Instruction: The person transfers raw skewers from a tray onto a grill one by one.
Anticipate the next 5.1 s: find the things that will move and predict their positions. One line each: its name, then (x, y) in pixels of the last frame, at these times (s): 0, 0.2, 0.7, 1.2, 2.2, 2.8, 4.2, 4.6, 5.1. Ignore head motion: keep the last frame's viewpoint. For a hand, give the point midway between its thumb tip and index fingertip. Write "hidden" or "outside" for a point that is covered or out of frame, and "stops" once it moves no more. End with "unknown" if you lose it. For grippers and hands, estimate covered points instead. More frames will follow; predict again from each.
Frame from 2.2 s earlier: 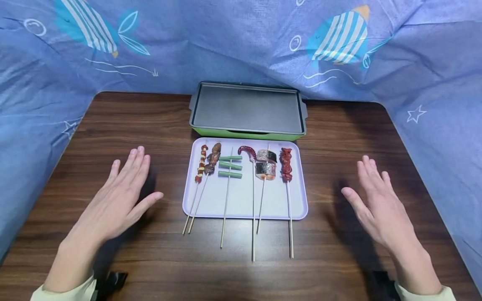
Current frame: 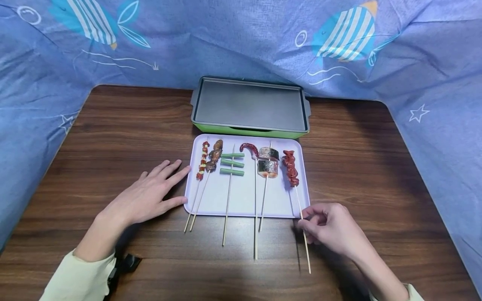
red meat skewer: (292, 177) (299, 171) (316, 132) (306, 111) (297, 109) stops
right hand: (301, 224) (308, 219) (320, 182) (310, 149) (301, 141) (313, 152) (264, 201) (263, 199) (268, 201)

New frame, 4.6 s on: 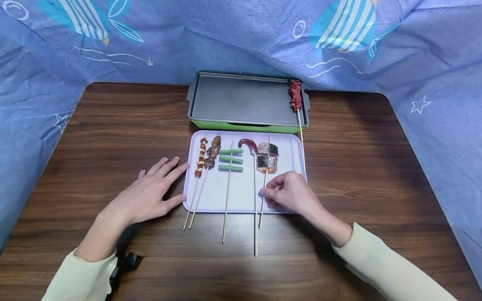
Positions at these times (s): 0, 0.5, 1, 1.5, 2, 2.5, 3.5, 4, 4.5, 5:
fish chunk skewer: (267, 165) (268, 166) (273, 175) (284, 176) (292, 142) (286, 114) (279, 103) stops
right hand: (263, 196) (267, 198) (276, 208) (288, 215) (297, 182) (289, 140) (280, 123) (281, 123) (282, 137) (271, 196)

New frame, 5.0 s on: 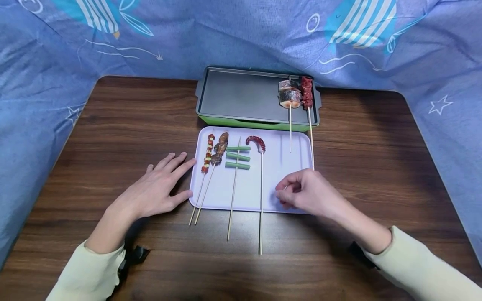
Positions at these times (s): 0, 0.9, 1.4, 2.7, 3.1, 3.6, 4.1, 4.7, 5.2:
octopus tentacle skewer: (261, 150) (261, 150) (262, 149) (267, 146) (264, 126) (269, 95) (273, 82) stops
right hand: (278, 196) (262, 197) (263, 196) (274, 204) (271, 188) (269, 149) (270, 123) (270, 118) (272, 118)

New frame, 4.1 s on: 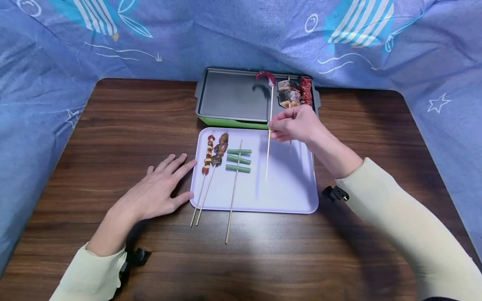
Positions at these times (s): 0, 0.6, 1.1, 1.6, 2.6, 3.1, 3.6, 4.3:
right hand: (270, 124) (270, 118) (272, 118) (273, 119) (255, 189) (243, 198) (235, 195) (232, 195)

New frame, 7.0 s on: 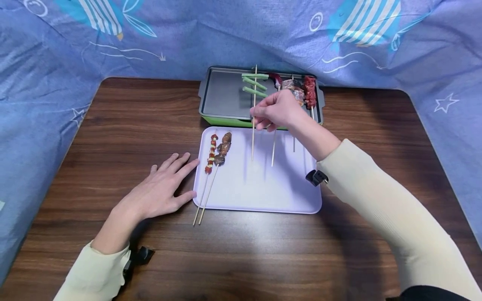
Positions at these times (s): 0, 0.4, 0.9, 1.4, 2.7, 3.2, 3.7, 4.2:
right hand: (251, 113) (250, 106) (250, 105) (250, 105) (251, 159) (224, 190) (214, 186) (209, 180)

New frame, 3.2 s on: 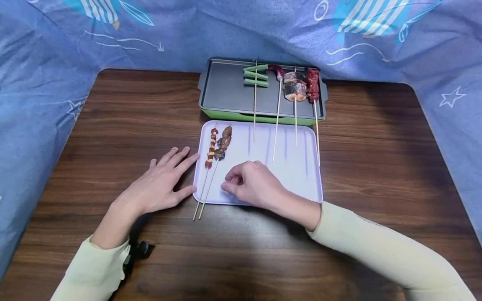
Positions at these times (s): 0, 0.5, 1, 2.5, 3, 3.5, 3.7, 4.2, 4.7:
brown meat skewer: (221, 150) (221, 150) (220, 151) (225, 161) (228, 123) (237, 92) (238, 84) stops
right hand: (224, 186) (214, 182) (209, 176) (226, 196) (230, 158) (234, 120) (234, 110) (230, 102) (232, 99)

